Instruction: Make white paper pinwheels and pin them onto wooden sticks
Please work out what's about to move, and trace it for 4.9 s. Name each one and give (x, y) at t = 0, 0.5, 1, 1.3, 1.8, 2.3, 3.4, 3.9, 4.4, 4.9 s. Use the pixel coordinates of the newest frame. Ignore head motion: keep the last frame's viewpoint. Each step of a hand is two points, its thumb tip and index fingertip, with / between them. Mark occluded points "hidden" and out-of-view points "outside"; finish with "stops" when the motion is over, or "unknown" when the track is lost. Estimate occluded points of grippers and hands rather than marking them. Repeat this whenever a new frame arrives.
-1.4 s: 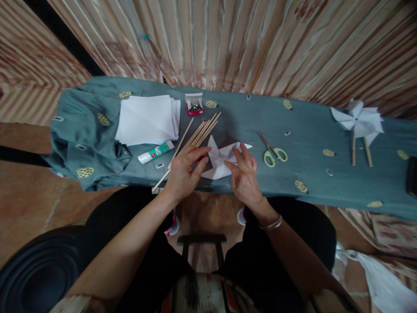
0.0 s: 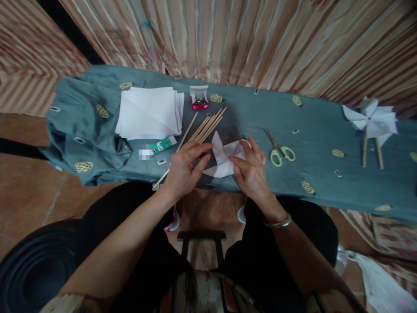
white paper pinwheel: (227, 158) (226, 158) (230, 159) (229, 160) (229, 160) (229, 160) (233, 155) (237, 149) (227, 151) (232, 151)
left hand: (208, 155)/(215, 147) (204, 155)/(211, 148) (189, 142)/(192, 133) (151, 132)/(153, 126) (178, 153)/(181, 153) (190, 154)/(193, 155) (211, 161)/(199, 139) (226, 160)/(226, 150) (225, 157)/(215, 145) (231, 166)/(224, 142)
right hand: (235, 165)/(228, 160) (237, 169)/(224, 159) (244, 162)/(236, 155) (247, 159)/(246, 159) (246, 158)/(244, 159) (256, 155)/(251, 154) (245, 162)/(254, 140) (253, 158)/(265, 131) (242, 158)/(253, 132) (239, 156)/(248, 134)

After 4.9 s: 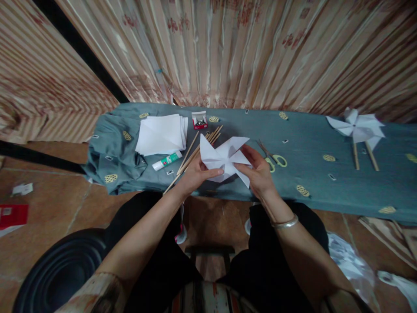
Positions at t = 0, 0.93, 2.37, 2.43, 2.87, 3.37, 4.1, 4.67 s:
white paper pinwheel: (227, 160) (219, 160) (151, 131) (151, 131) (154, 131) (175, 135) (202, 140) (210, 143)
small metal thumbtack: hidden hidden hidden hidden (199, 119) (224, 152) (228, 165) (237, 160)
left hand: (224, 171)/(220, 153) (218, 161)/(211, 148) (148, 134)/(140, 124) (148, 133)/(140, 124) (150, 132)/(145, 126) (171, 136)/(165, 128) (201, 139)/(192, 128) (207, 144)/(202, 135)
right hand: (233, 163)/(241, 146) (224, 169)/(234, 148) (196, 122)/(196, 122) (197, 121)/(197, 122) (199, 121)/(199, 125) (225, 151)/(225, 154) (229, 166)/(227, 166) (239, 163)/(236, 163)

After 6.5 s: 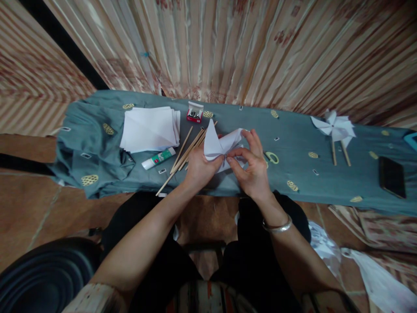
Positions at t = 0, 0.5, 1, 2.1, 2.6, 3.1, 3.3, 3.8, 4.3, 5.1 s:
left hand: (224, 156)/(222, 139) (225, 157)/(220, 139) (224, 157)/(220, 140) (221, 158)/(218, 151) stops
right hand: (229, 158)/(228, 158) (229, 159)/(229, 158) (226, 158)/(244, 136) (224, 158)/(241, 135) (224, 157)/(242, 133) (223, 158)/(240, 133) (223, 159)/(239, 134) (221, 160)/(235, 136) (221, 160)/(232, 139) (221, 161)/(232, 140)

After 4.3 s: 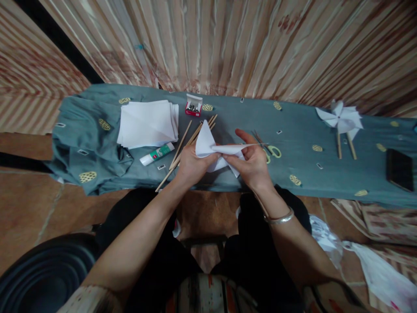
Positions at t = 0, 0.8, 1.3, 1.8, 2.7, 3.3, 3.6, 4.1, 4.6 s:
white paper pinwheel: (221, 153) (219, 152) (218, 160) (234, 166) (237, 172) (239, 173) (236, 179) (259, 173) (265, 175)
wooden stick: hidden hidden hidden hidden (200, 138) (199, 142) (208, 155) (227, 168) (228, 173)
left hand: (221, 155)/(218, 149) (221, 156)/(216, 148) (221, 165)/(218, 155) (199, 144)/(203, 143) (199, 148)/(202, 150) (197, 149)/(200, 145) (213, 157)/(212, 157) (224, 178)/(222, 179) (224, 180)/(221, 179)
right hand: (221, 155)/(232, 133) (220, 155)/(232, 133) (219, 162)/(228, 142) (237, 166)/(244, 145) (240, 175)/(246, 152) (244, 175)/(251, 150) (243, 181)/(248, 155) (266, 175)/(286, 143) (270, 175)/(303, 143)

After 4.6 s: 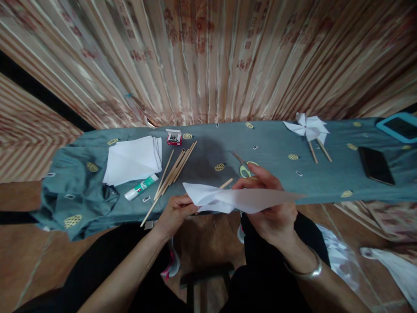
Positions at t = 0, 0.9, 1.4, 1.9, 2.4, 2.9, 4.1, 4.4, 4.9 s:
white paper pinwheel: (230, 199) (229, 198) (228, 198) (230, 192) (225, 181) (221, 182) (224, 198) stops
wooden stick: (207, 198) (207, 201) (207, 202) hidden hidden hidden (199, 205) stops
left hand: (203, 206)/(201, 205) (204, 207)/(201, 212) (203, 207)/(202, 210) (205, 211)/(200, 218) (204, 208)/(204, 207) (201, 208)/(200, 211) (201, 211)/(200, 205) (202, 214)/(200, 205) (201, 216)/(200, 206)
right hand: (239, 197)/(250, 169) (234, 200)/(247, 164) (236, 200)/(246, 165) (235, 193)/(242, 169) (226, 181)/(230, 171) (222, 182)/(227, 169) (231, 200)/(238, 172) stops

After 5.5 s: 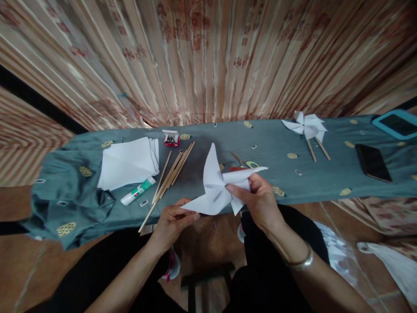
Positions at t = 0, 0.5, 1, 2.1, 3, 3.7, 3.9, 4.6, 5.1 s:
white paper pinwheel: (224, 185) (219, 184) (215, 183) (212, 183) (211, 183) (210, 184) (210, 183) (207, 183) (203, 182)
wooden stick: (198, 211) (197, 211) (197, 213) (195, 217) (194, 218) (193, 223) (194, 222) (192, 223) (188, 221)
left hand: (202, 216)/(201, 217) (202, 217)/(202, 215) (203, 217)/(201, 214) (203, 220)/(202, 219) (203, 220)/(201, 222) (204, 221)/(197, 231) (204, 220)/(196, 230) (204, 222)/(201, 222) (200, 220)/(196, 223)
right hand: (227, 186)/(231, 173) (221, 184)/(223, 175) (217, 184)/(220, 177) (214, 184)/(213, 182) (212, 185)/(212, 184) (211, 185)/(211, 187) (210, 184)/(211, 187) (208, 183)/(210, 189) (202, 183)/(205, 187)

